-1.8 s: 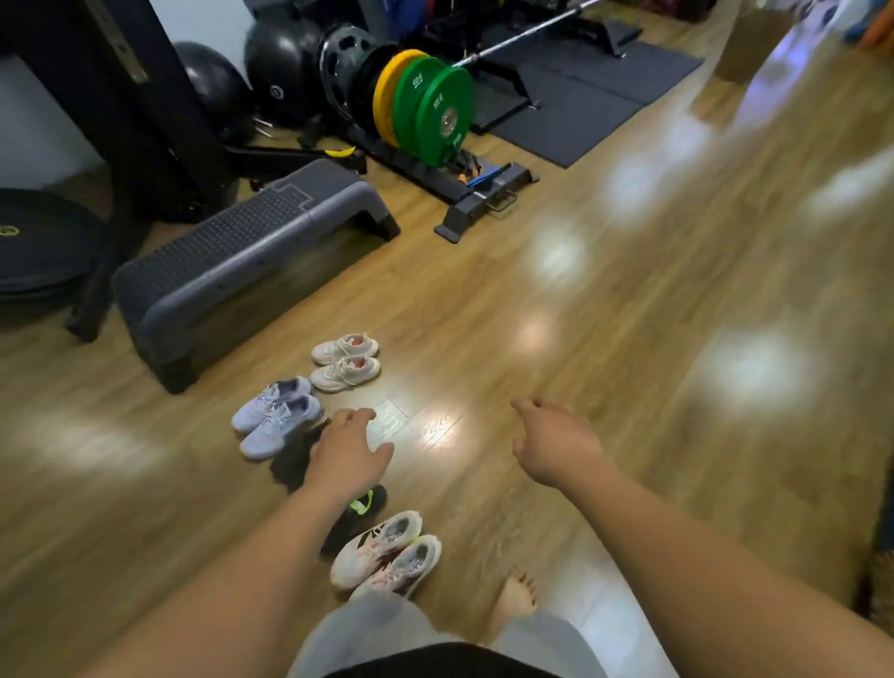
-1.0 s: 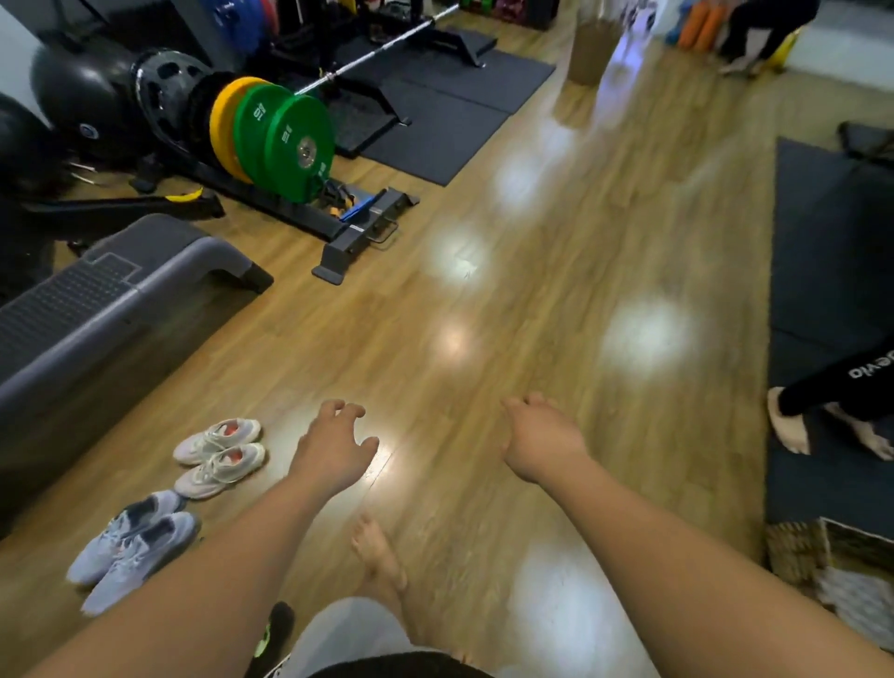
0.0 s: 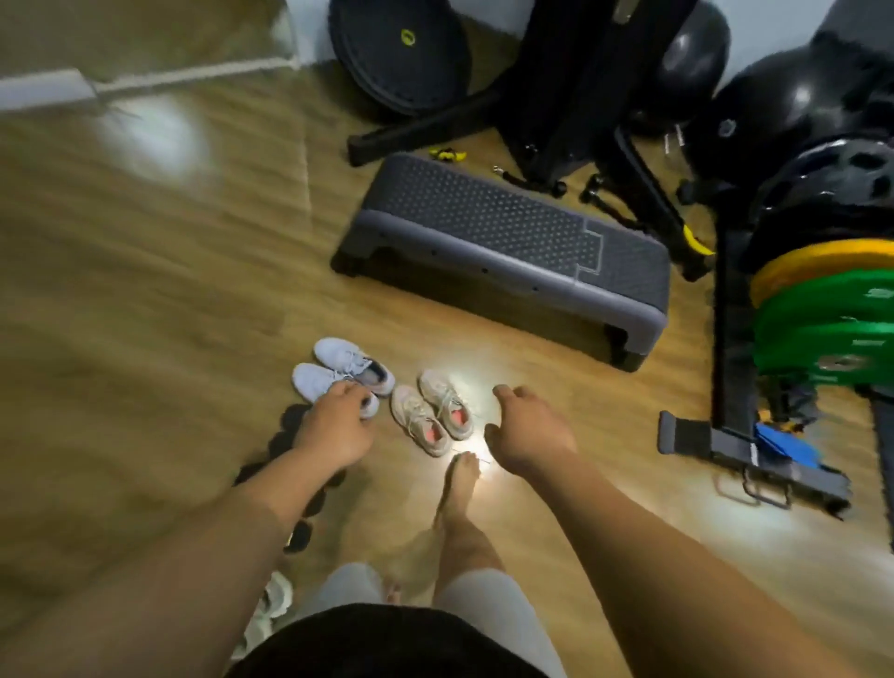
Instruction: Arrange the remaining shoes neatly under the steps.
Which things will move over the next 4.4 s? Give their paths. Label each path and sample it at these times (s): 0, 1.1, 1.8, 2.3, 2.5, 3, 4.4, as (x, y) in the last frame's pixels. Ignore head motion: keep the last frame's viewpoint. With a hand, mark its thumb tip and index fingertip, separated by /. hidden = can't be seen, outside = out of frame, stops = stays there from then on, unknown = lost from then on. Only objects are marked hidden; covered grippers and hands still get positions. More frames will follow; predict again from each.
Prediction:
pair of light blue sneakers: (344, 375) (344, 375) (340, 354) (141, 281) (37, 261) outside outside
pair of white sneakers with pink insoles: (433, 412) (432, 408) (437, 371) (292, 208) (219, 157) (60, 119) outside
left hand: (376, 420)/(367, 396) (389, 403)/(380, 376) (374, 352)/(355, 356) (213, 265)/(181, 275) (123, 219)/(80, 235) outside outside
right hand: (487, 422)/(494, 391) (434, 431)/(438, 424) (439, 374)/(446, 376) (271, 195)/(293, 199) (184, 141)/(207, 144) (7, 72)/(30, 84) outside

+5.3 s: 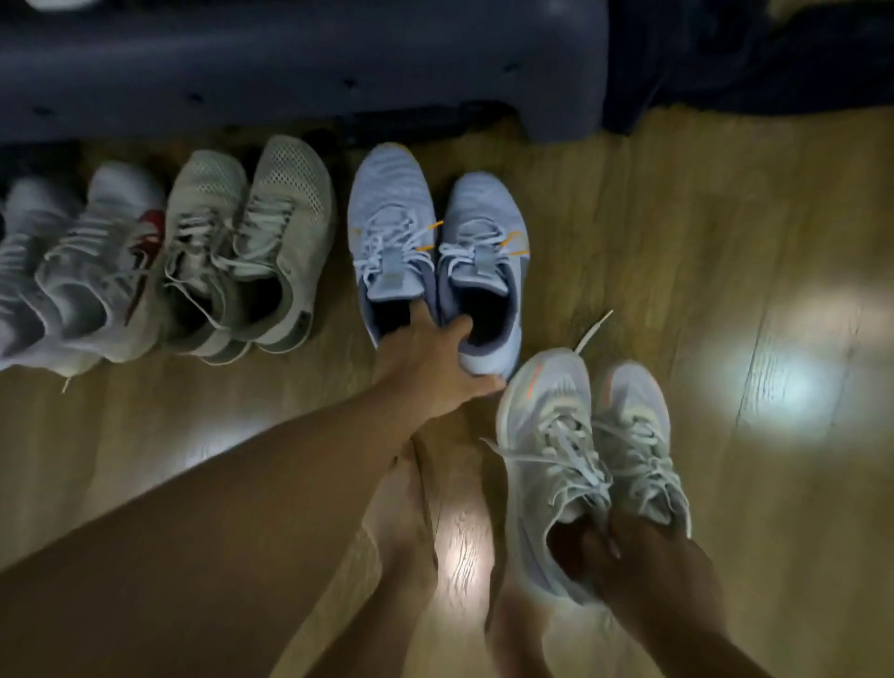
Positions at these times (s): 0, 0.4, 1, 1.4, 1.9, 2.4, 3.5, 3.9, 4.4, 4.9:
pair of light blue sneakers: (436, 259) (417, 244) (408, 264) stops
pair of white sneakers with pink insoles: (590, 461) (572, 450) (445, 412) (429, 426) (437, 426) stops
left hand: (503, 387)/(466, 323) (459, 339)/(427, 283) (350, 512)/(343, 514) (239, 628)/(219, 579) outside outside outside outside outside outside
right hand: (580, 511)/(594, 508) (567, 517)/(578, 523) (394, 514)/(416, 514) (351, 618)/(353, 549) outside outside outside outside outside outside

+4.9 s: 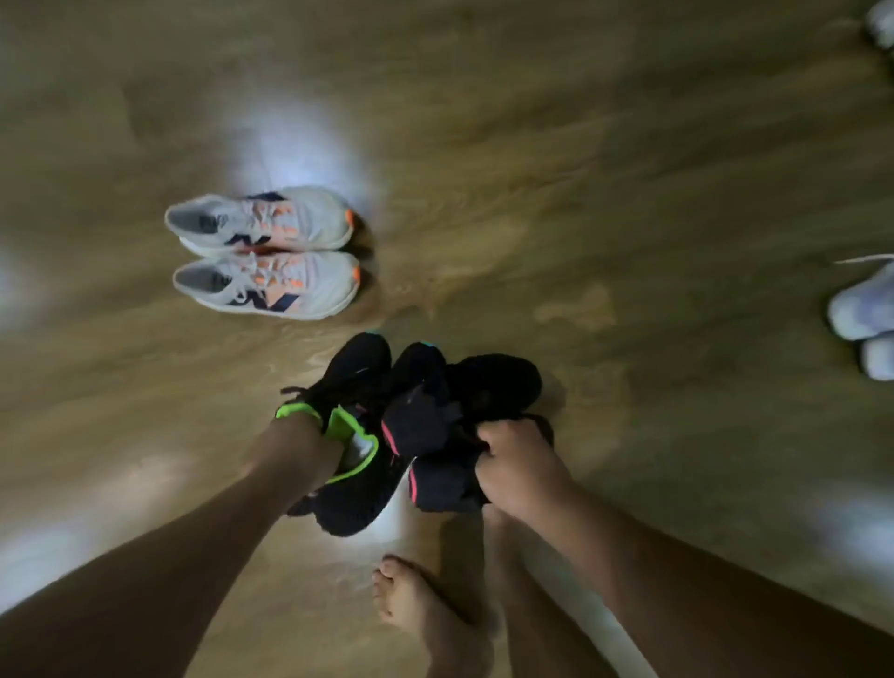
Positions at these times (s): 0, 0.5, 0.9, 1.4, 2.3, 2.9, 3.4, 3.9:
pair of black slip-on shoes with pink tips: (468, 431) (805, 204) outside outside (880, 203) stops
pair of black sneakers with neon green collars: (356, 426) (640, 143) (752, 38) (819, 64) (821, 108) (810, 109) stops
left hand: (348, 438)/(318, 469) (666, 130)/(612, 155) outside/(734, 22) (855, 32)/(817, 48) (842, 106)/(823, 95) (627, 39)/(602, 43) (297, 186)/(272, 186) (261, 281)/(230, 281)
right hand: (491, 457)/(493, 464) (884, 206)/(833, 205) outside outside (890, 228)/(869, 189) (693, 84)/(694, 23) (342, 135)/(313, 97) (261, 239)/(230, 230)

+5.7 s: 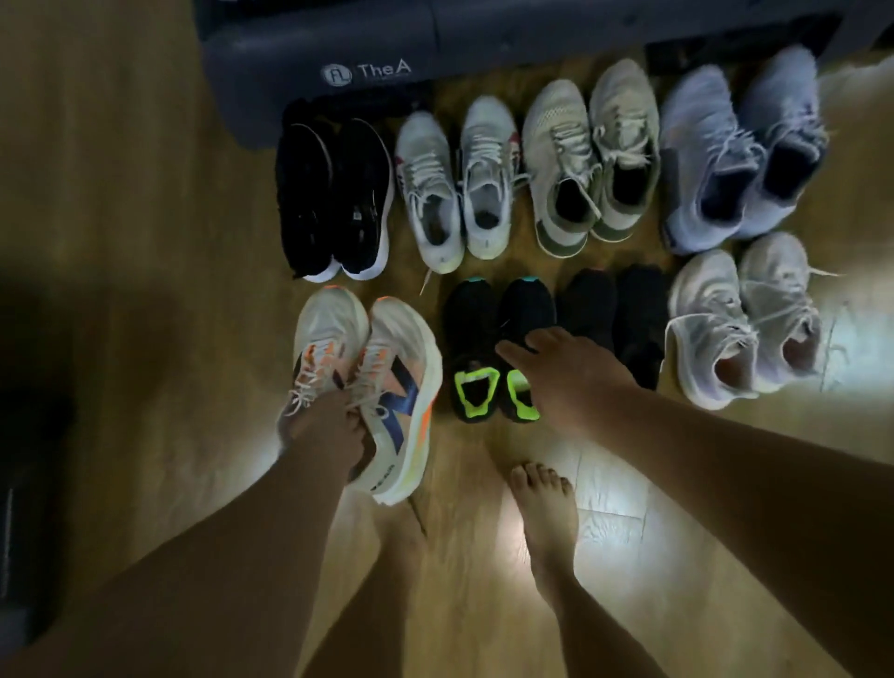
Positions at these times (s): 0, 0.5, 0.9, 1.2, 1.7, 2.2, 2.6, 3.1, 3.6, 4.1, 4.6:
pair of white sneakers with pink insoles: (745, 319) (745, 319) (745, 319) (745, 319) (745, 319) (745, 319) (745, 319) (745, 319) (745, 319) (730, 322) (711, 331)
pair of black slip-on shoes with pink tips: (615, 315) (615, 315) (615, 315) (615, 315) (615, 315) (615, 315) (615, 315) (614, 336) (591, 319) (596, 325) (596, 325)
pair of black sneakers with neon green collars: (499, 347) (501, 343) (505, 347) (507, 341) (502, 347) (477, 338) (476, 340) (500, 341) stops
pair of white, orange and navy running shoes: (363, 391) (354, 381) (356, 384) (335, 388) (367, 378) (355, 356) (357, 356) (335, 370) stops
left hand: (348, 397)/(347, 399) (356, 402)/(366, 414) (363, 439)/(315, 410) (337, 424)/(297, 410) (351, 393)/(343, 398) (366, 380)/(353, 385) (375, 437)/(375, 442) (588, 361)/(567, 345) (561, 348)/(552, 327) (731, 360)/(695, 319) (713, 364)/(691, 317)
right hand: (536, 385)/(495, 332) (489, 383)/(497, 348) (480, 374)/(516, 362) (484, 386)/(503, 358) (497, 373)/(500, 358) (469, 370)/(467, 359) (487, 383)/(487, 348) (646, 373)/(673, 334) (645, 349)/(636, 307) (795, 309)/(824, 295) (794, 329)/(789, 303)

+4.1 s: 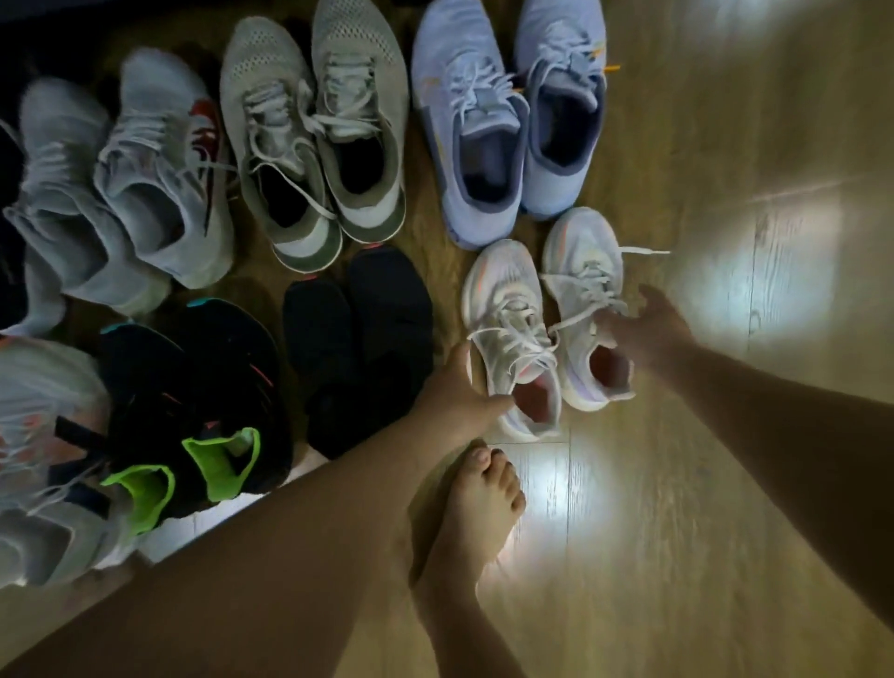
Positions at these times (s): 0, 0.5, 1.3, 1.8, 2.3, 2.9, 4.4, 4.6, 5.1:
pair of light blue sneakers: (511, 112) (511, 112) (515, 105) (513, 98) (520, 89) (514, 109) stops
pair of white sneakers with pink insoles: (549, 324) (529, 339) (545, 359) stops
left hand: (515, 393)/(481, 338) (505, 396)/(477, 334) (305, 212)/(259, 164) (303, 243)/(290, 184) (315, 213)/(269, 141) (168, 272)/(116, 217) outside outside outside
right hand: (596, 310)/(636, 284) (600, 335)/(598, 299) (548, 158)/(575, 191) (472, 195)/(498, 170) (499, 152)/(510, 136) (396, 217)/(366, 171) (164, 285)/(145, 254) (36, 144)/(19, 101) outside

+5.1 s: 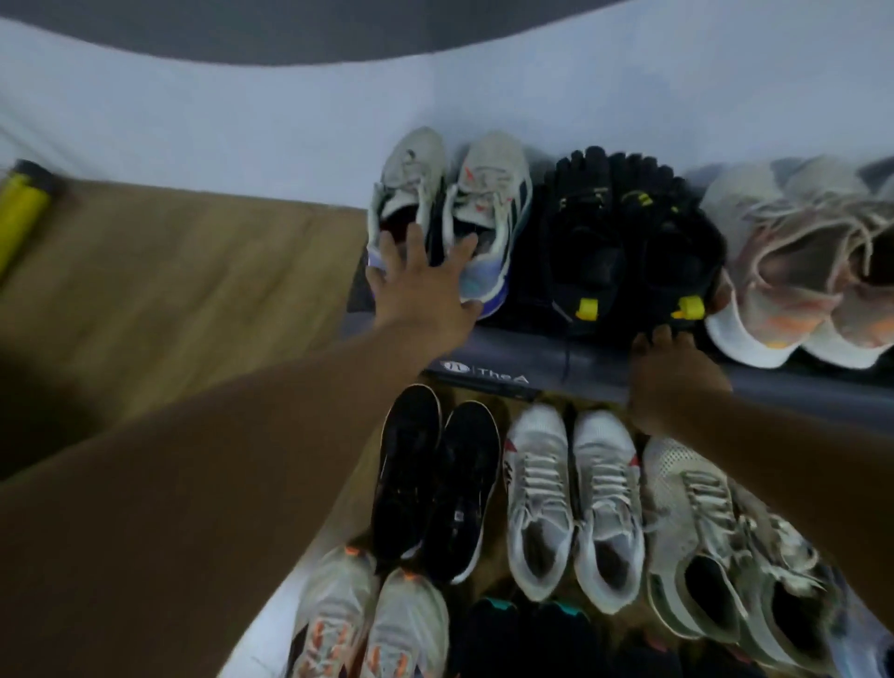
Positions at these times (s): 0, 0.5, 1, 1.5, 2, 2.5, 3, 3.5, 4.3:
left hand: (472, 300)/(469, 236) (473, 307)/(460, 262) (696, 343)/(728, 287) (793, 321)/(814, 259) (826, 298)/(879, 239) outside outside outside/(868, 214) (605, 308)/(568, 263)
right hand: (639, 397)/(650, 337) (646, 414)/(667, 344) (666, 415)/(653, 345) (873, 412)/(859, 398) outside outside outside outside outside

